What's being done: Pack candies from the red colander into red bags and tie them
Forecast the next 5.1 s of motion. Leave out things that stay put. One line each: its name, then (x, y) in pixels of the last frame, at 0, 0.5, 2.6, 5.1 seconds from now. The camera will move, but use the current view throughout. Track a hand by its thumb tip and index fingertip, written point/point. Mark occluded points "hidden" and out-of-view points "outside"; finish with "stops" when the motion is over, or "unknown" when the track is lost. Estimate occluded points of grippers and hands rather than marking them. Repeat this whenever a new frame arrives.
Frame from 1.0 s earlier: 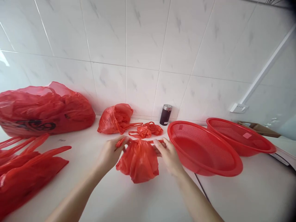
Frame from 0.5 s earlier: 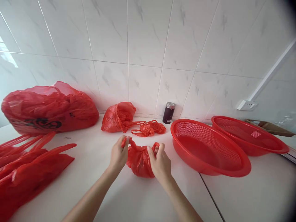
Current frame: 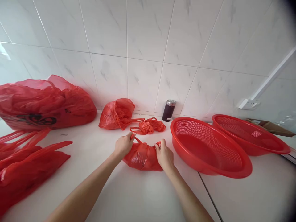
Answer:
small red bag of candies: (142, 157) (142, 155) outside hidden
left hand: (133, 135)/(132, 140) (128, 141)/(128, 142) outside unknown
right hand: (157, 145)/(158, 146) (161, 147)/(159, 147) outside outside

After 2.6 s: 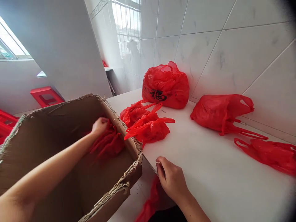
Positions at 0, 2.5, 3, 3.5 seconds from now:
small red bag of candies: (150, 129) hidden hidden (120, 162)

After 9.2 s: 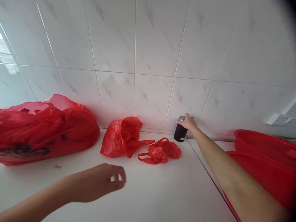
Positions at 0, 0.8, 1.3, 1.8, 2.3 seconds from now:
dark thermos with steel lid: (181, 129) (206, 182) hidden hidden hidden
left hand: (120, 181)/(121, 187) (226, 217)/(185, 157) unknown
right hand: (177, 122)/(186, 115) (208, 167)/(203, 132) unknown

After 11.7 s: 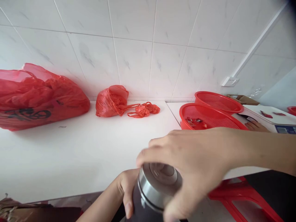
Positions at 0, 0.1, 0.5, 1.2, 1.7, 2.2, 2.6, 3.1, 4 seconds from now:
dark thermos with steel lid: (156, 194) (156, 182) (155, 159) (157, 140) (157, 115) (160, 111) (162, 102) (164, 94) (160, 91)
crumpled empty red plastic bag: (153, 109) (153, 109) (153, 109) (153, 109) (153, 109) (153, 109) (153, 109) (153, 109) (159, 103)
right hand: (162, 192)/(146, 174) (151, 167)/(156, 151) (158, 146)/(156, 131) (151, 122)/(153, 115) (152, 104)/(156, 100) (160, 106)/(157, 97) (157, 97)/(162, 94) (160, 93)/(161, 84) (161, 105)/(159, 104)

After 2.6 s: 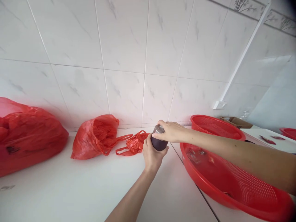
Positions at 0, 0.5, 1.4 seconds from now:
dark thermos with steel lid: (159, 139) (160, 124) (155, 120)
crumpled empty red plastic bag: (143, 137) (143, 137) (155, 135)
left hand: (167, 147)/(152, 134) (142, 152)/(143, 143) (138, 154)/(138, 147)
right hand: (153, 136)/(159, 128) (156, 123)/(157, 113) (158, 138)/(155, 136)

